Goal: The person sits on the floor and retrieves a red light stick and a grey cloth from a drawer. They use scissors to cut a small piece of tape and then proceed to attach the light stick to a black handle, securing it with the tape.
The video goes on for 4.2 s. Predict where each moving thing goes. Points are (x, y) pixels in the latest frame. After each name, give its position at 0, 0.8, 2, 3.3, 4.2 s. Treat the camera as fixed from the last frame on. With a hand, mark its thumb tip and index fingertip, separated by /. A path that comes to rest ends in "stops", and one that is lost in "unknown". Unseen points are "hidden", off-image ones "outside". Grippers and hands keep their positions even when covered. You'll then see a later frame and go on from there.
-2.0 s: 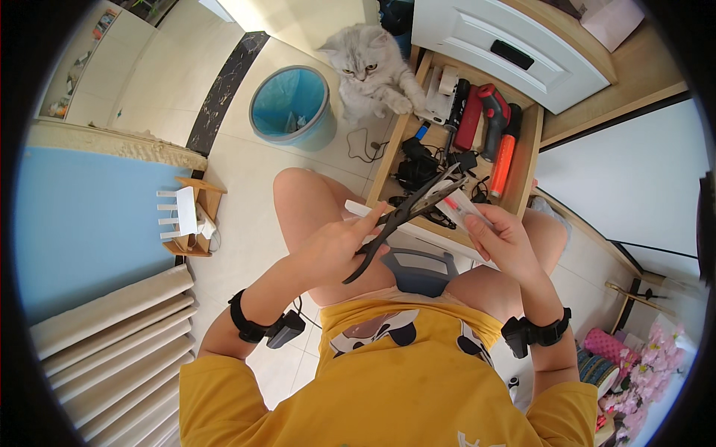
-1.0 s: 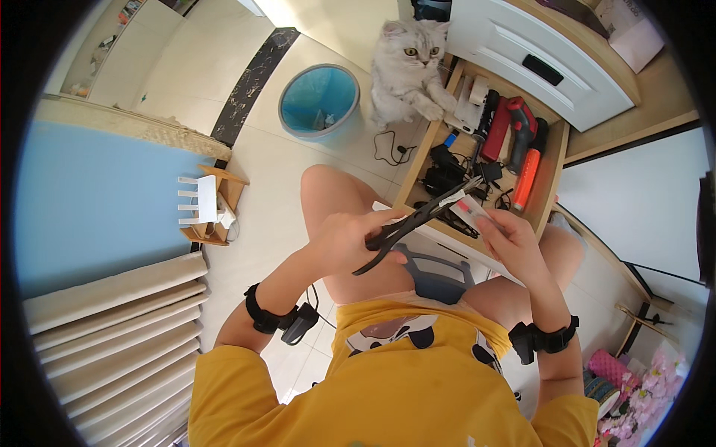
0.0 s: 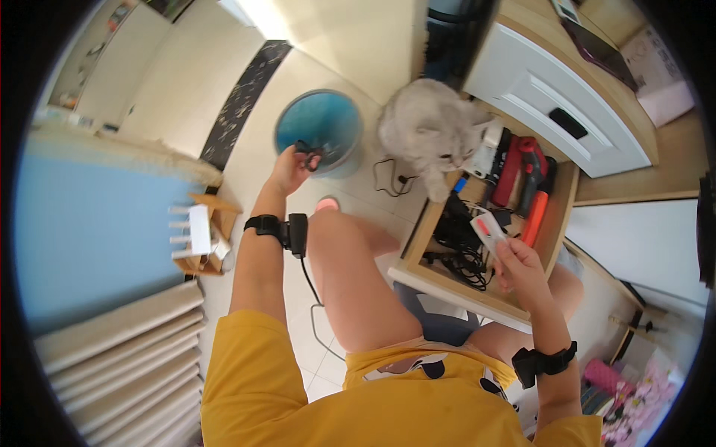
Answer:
black scissors: (309, 153) (342, 138) stops
white syringe wrapper: (490, 234) (489, 248) (498, 305) (420, 248) hidden
thin syringe: hidden hidden hidden (504, 238) (475, 236)
left hand: (296, 144)/(313, 152) (340, 148)/(342, 148) (469, 340)/(463, 337) (385, 272)/(382, 279) (457, 254)/(459, 254)
right hand: (501, 243)/(495, 256) (496, 246)/(482, 241) (532, 275)/(523, 242) (548, 224)/(535, 217) (508, 210)/(495, 206)

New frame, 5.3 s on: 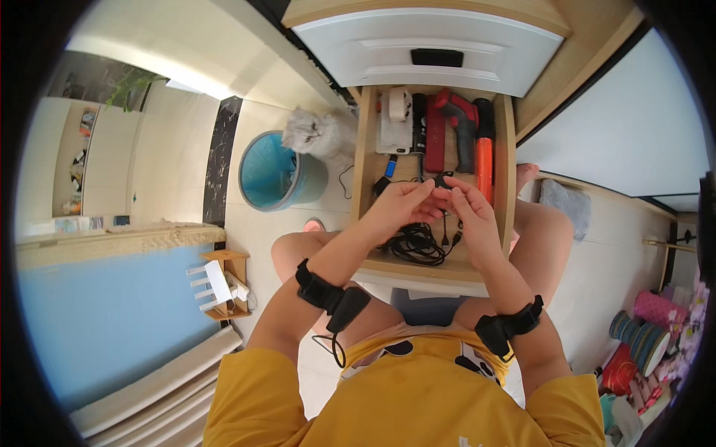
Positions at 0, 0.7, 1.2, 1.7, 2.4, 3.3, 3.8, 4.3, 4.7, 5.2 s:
white-front drawer of tools and cables: (433, 179) (433, 179) (433, 179) (433, 179) (433, 179) (433, 179) (433, 179) (428, 187) (436, 200) (419, 212)
white-front drawer with a box inside: (435, 56) (435, 56) (435, 56) (435, 56) (435, 56) (435, 56) (435, 56) (437, 60) (443, 119) (430, 194)
left hand: (429, 180)/(439, 186) (376, 238)/(386, 237) (380, 247)/(391, 247) (291, 181)/(296, 181) (292, 182)/(292, 175) (407, 287)/(403, 270) (407, 287)/(402, 272) (407, 287)/(403, 271) (404, 282)/(401, 267) (350, 293)/(345, 282)
right hand: (459, 189)/(447, 180) (378, 231)/(371, 221) (384, 237)/(375, 226) (414, 250)/(408, 240) (448, 240)/(442, 233) (499, 80)/(487, 81) (460, 66)/(454, 69) (465, 64)/(455, 63) (472, 143)/(463, 139) (451, 256)/(437, 246)

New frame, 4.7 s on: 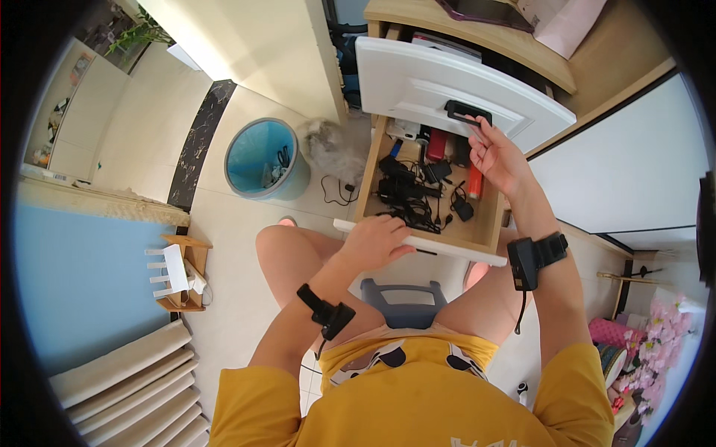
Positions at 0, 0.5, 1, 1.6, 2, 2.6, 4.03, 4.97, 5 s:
white-front drawer of tools and cables: (431, 188) (410, 202) (410, 202) (410, 202) (410, 202) (418, 153) (452, 159) stops
white-front drawer with a box inside: (464, 104) (458, 149) (464, 159) (423, 181) (427, 153) (476, 47) stops
grey furry cloth: (528, 186) (528, 186) (528, 186) (528, 186) (585, 231) (645, 288) (447, 140) (448, 153) (453, 153)
red light stick with black handle: (475, 179) (475, 179) (475, 179) (475, 179) (475, 179) (475, 179) (475, 179) (472, 153) (475, 152)
left hand: (410, 248)/(408, 233) (379, 230)/(388, 206) (438, 169)/(451, 121) (372, 176)/(373, 132) (386, 128)/(388, 86) (423, 209)/(409, 187) (315, 177)/(338, 176) (406, 154)/(393, 149) (406, 154)/(393, 149)
right hand: (487, 121)/(479, 119) (480, 191)/(464, 189) (555, 289)/(547, 284) (508, 250)/(494, 259) (532, 244)/(527, 247) (602, 297)/(594, 288) (487, 265)/(477, 258) (458, 180)/(484, 161) (458, 178)/(485, 160)

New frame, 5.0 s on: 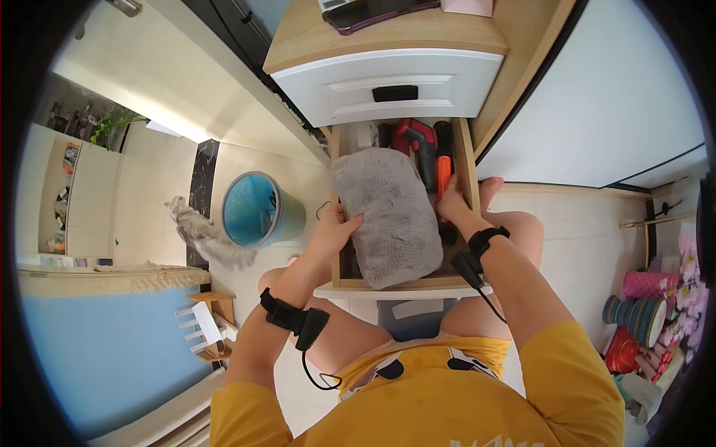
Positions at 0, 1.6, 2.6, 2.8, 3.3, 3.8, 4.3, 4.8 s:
grey furry cloth: (388, 217) (369, 230) stops
red light stick with black handle: (444, 167) (419, 250) (409, 256) (405, 261) (414, 259) (416, 259) (405, 268) (421, 263)
black end cap with strap: hidden (392, 332) (387, 338) (385, 345) (396, 334) (388, 343) (393, 343) (398, 335)
left hand: (358, 217)/(350, 210) (402, 286)/(419, 276) (398, 295)/(408, 281) (392, 290)/(411, 282) (362, 283)/(424, 282) (387, 293)/(418, 288) (376, 283)/(434, 294) (376, 291)/(435, 294)
right hand: (428, 202)/(452, 175) (432, 230)/(418, 224) (431, 240)/(409, 229) (426, 242)/(406, 227) (436, 223)/(418, 223) (426, 232)/(415, 224) (425, 228)/(408, 231) (428, 218)/(425, 226)

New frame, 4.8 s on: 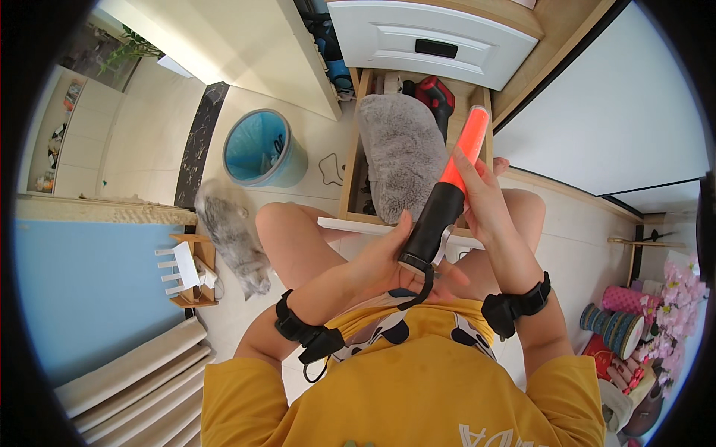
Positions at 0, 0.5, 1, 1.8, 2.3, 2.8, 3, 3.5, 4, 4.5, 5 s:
red light stick with black handle: (452, 186) (458, 184) (468, 175) (481, 166) (459, 167) (456, 170) (457, 170) (459, 169) (464, 157) (477, 167) (468, 170)
black end cap with strap: (413, 265) (430, 249) (422, 232) (413, 237) (416, 272) (411, 269) (419, 273) (426, 267) (414, 240) stops
left hand: (403, 205)/(455, 227) (403, 216)/(460, 239) (403, 209)/(452, 239) (405, 222)/(427, 229) (424, 276)/(433, 254) (441, 283)/(412, 248) (447, 290)/(417, 250) (447, 291)/(423, 244) (435, 258)/(412, 226) (428, 250)/(404, 230) (421, 245)/(422, 246)
right hand: (460, 149)/(452, 162) (472, 144)/(459, 158) (484, 143)/(472, 154) (486, 144)/(482, 137) (486, 148)/(455, 136) (463, 200)/(441, 159) (467, 204)/(441, 157) (472, 191)/(449, 153) (460, 174)/(456, 143) (460, 154)/(465, 160) (452, 158)/(455, 163)

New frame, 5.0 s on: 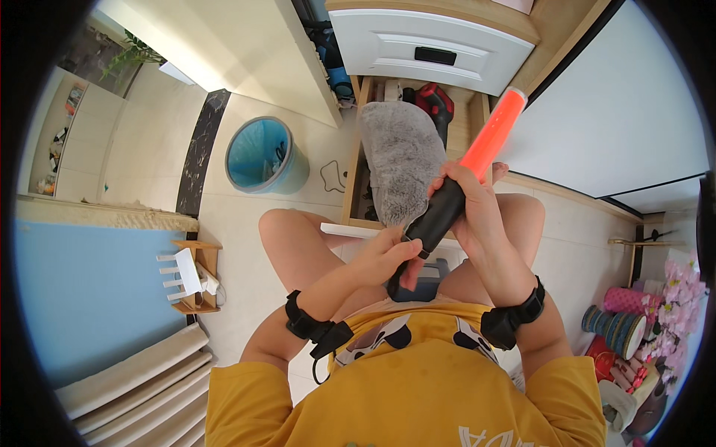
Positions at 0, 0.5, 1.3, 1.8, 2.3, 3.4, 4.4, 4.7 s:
red light stick with black handle: (468, 174) (475, 160) (462, 167) (474, 167) (475, 169) (487, 163) (491, 179) (492, 181)
black end cap with strap: (414, 247) (400, 209) (407, 235) (405, 217) (401, 216) (407, 216) (384, 224) (402, 220)
left hand: (423, 248)/(424, 250) (413, 230)/(397, 186) (394, 212)/(405, 257) (411, 235)/(399, 223) (407, 214)/(398, 234) (410, 220)/(402, 228) (410, 220)/(406, 215) (436, 216)/(424, 199)
right hand: (452, 163)/(455, 168) (468, 153)/(469, 154) (459, 161)/(446, 156) (463, 153)/(461, 158) (465, 159)/(460, 161) (478, 157)/(471, 152) (518, 148)/(505, 153) (514, 154)/(512, 161)

